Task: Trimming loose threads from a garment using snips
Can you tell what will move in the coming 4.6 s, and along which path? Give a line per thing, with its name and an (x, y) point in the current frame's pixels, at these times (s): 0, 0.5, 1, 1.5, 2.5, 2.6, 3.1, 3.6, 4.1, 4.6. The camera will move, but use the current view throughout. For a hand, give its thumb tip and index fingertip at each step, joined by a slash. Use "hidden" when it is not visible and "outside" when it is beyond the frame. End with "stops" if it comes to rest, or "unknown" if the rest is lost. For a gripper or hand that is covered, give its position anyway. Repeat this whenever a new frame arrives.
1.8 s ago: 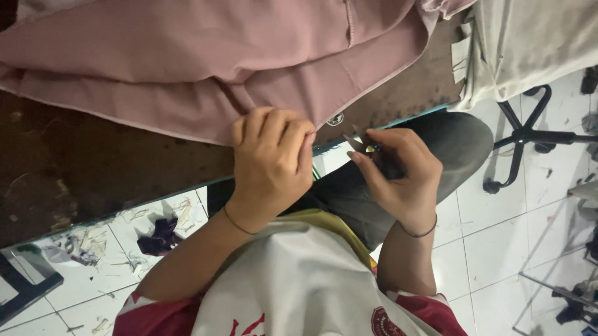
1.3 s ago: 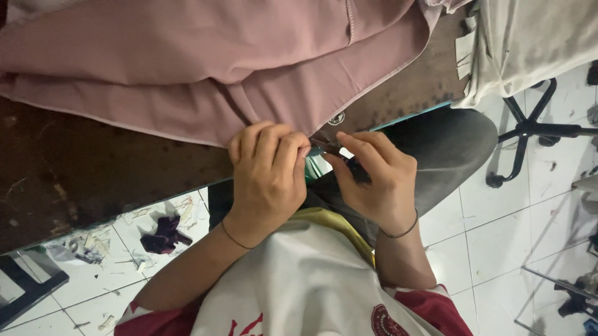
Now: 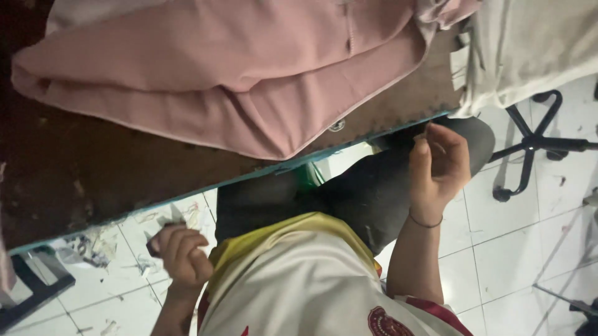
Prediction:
pink garment: (243, 67) (249, 49) (224, 47) (242, 74) (240, 87) (239, 86) (241, 87) (239, 87) (239, 87) (245, 86)
dark thread snips: (432, 145) (444, 65) (383, 108) (329, 167) (368, 172) (367, 181) (326, 171) (325, 170) (326, 169) (380, 155)
left hand: (192, 246)/(205, 249) (196, 134)/(188, 125) (88, 142)/(79, 144) (12, 149)/(16, 154) (287, 166)/(301, 194) (290, 165)/(304, 196) (292, 169)/(297, 196) (291, 171)/(300, 195) (291, 170)/(298, 198) (316, 155)/(332, 193)
right hand: (425, 141)/(432, 131) (423, 61)/(441, 63) (375, 116)/(381, 124) (321, 165)/(336, 179) (365, 183)/(357, 140) (352, 186)/(357, 138) (317, 176)/(326, 162) (318, 170)/(322, 163) (321, 167)/(321, 161) (349, 156)/(354, 131)

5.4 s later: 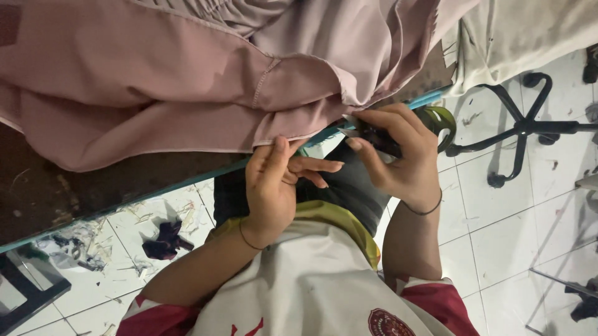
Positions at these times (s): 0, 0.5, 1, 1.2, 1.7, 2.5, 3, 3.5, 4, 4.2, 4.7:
dark thread snips: (369, 134) (353, 135) (350, 138) (347, 139) (343, 142) (336, 145) (339, 145) (334, 145) stops
left hand: (280, 140)/(314, 127) (277, 141)/(314, 138) (279, 144)/(308, 139) (287, 146)/(307, 143) (289, 147)/(304, 142) (296, 144)/(314, 149) (297, 148)/(315, 157) (296, 151)/(315, 173) stops
right hand: (349, 138)/(357, 113) (338, 139)/(345, 123) (336, 142)/(339, 127) (334, 145)/(339, 131) (333, 144)/(333, 135) (326, 148)/(330, 134) (328, 146)/(328, 135) (321, 150)/(328, 134) (317, 152)/(323, 138) stops

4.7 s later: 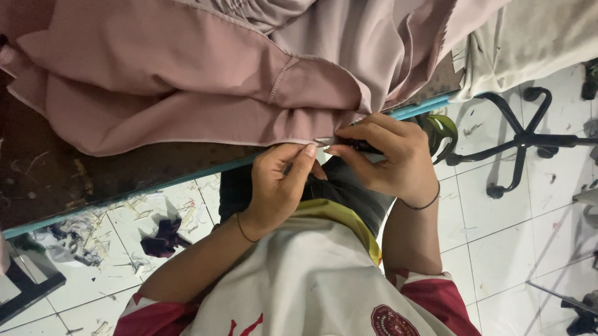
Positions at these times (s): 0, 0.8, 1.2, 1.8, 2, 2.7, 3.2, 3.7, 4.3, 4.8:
pink garment: (249, 65) (252, 66) (253, 66) (252, 67) (252, 66) (254, 61) (209, 57) (186, 81) (152, 84) outside
dark thread snips: (346, 143) (347, 144) (349, 145) (368, 131) (373, 130) (430, 110) (393, 99) (418, 109) (420, 100) outside
left hand: (312, 143)/(326, 171) (314, 147)/(325, 170) (316, 149)/(325, 167) (314, 147)/(325, 170) (311, 150)/(322, 173) (313, 149)/(327, 166) (308, 101)/(312, 52) (280, 87)/(269, 31) (287, 56)/(277, 52) outside
right hand: (333, 146)/(338, 136) (332, 150)/(340, 135) (334, 150)/(340, 139) (352, 139)/(361, 118) (352, 139)/(362, 118) (393, 97)/(406, 76) (345, 101)/(386, 73) (384, 96)/(403, 90) (410, 88)/(411, 88) outside

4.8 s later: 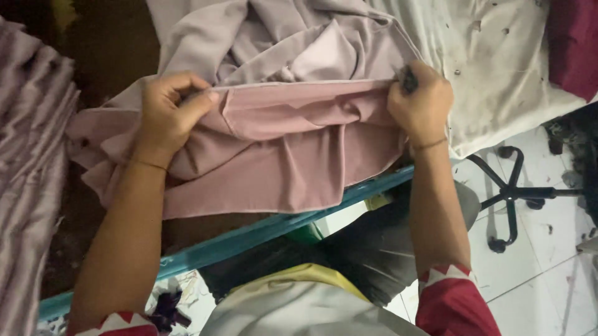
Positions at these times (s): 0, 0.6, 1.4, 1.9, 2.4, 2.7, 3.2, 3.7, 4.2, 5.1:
pink garment: (271, 107) (277, 89) (300, 90) (302, 95) (315, 107) (315, 107) (306, 119) (315, 113) (312, 118) (318, 124)
dark thread snips: (407, 80) (395, 79) (395, 81) (396, 78) (435, 87) (418, 168) (412, 132) (375, 166) (369, 175) (364, 184)
left hand: (215, 95)/(212, 98) (244, 81)/(232, 55) (308, 76)/(310, 78) (305, 65)/(302, 67) unknown
right hand: (400, 82)/(408, 85) (389, 86)/(393, 75) (386, 80)/(393, 80) (391, 84)/(395, 81) (425, 86)/(426, 86) (397, 153)/(409, 175) (398, 133)/(384, 103) (361, 179)/(366, 156) (353, 187)/(358, 169) (352, 193)/(359, 180)

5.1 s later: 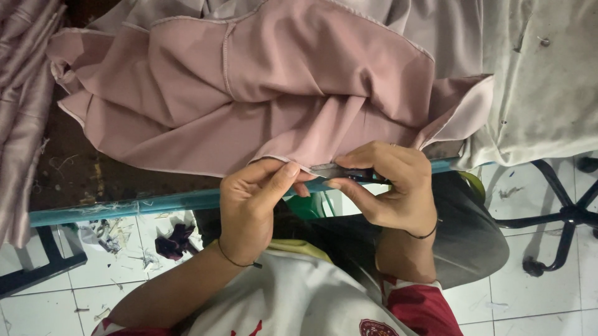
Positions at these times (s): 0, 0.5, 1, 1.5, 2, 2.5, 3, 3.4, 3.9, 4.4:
dark thread snips: (348, 173) (348, 173) (352, 173) (394, 154) (368, 164) (364, 170) (364, 171) (373, 169) (366, 171) (387, 164)
left hand: (293, 164)/(309, 174) (295, 166)/(305, 171) (295, 166)/(307, 173) (275, 153)/(284, 161) (276, 156)/(286, 167) (274, 156)/(286, 166) (274, 155)/(285, 165) (271, 154)/(283, 165) (273, 155)/(282, 166) (245, 128)/(254, 135)
right hand: (329, 181)/(344, 166) (326, 187)/(340, 163) (330, 184)/(344, 165) (369, 161)/(386, 141) (347, 176)/(360, 155) (343, 178)/(357, 164) (345, 182)/(358, 164) (350, 183)/(365, 161) (347, 184)/(358, 160) (387, 166)/(380, 153)

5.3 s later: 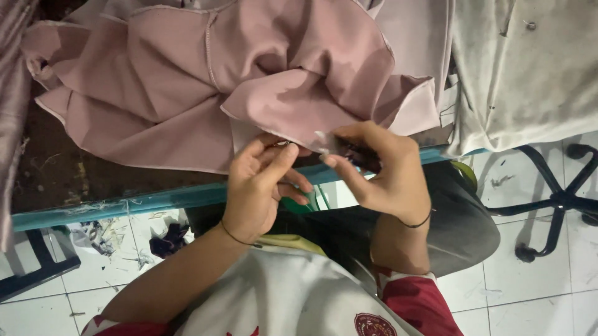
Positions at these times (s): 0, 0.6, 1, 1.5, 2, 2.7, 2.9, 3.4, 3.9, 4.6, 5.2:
dark thread snips: (348, 151) (350, 147) (346, 152) (341, 155) (340, 156) (341, 158) (344, 159) (426, 162) (492, 160) (495, 149) (547, 150)
left hand: (293, 148)/(295, 144) (306, 148)/(308, 162) (305, 153)/(306, 168) (305, 156)/(306, 168) (304, 157)/(307, 166) (305, 156)/(306, 170) (303, 154)/(304, 169) (284, 152)/(286, 166) (287, 156)/(288, 170) (271, 151)/(274, 162) (272, 150)/(275, 163)
right hand: (326, 157)/(337, 141) (331, 153)/(342, 137) (326, 162)/(337, 147) (321, 164)/(332, 149) (320, 166)/(332, 149) (322, 167)/(331, 153) (322, 174)/(333, 147) (399, 169)/(411, 151) (460, 145)/(493, 180) (455, 142)/(477, 166) (483, 132)/(510, 166)

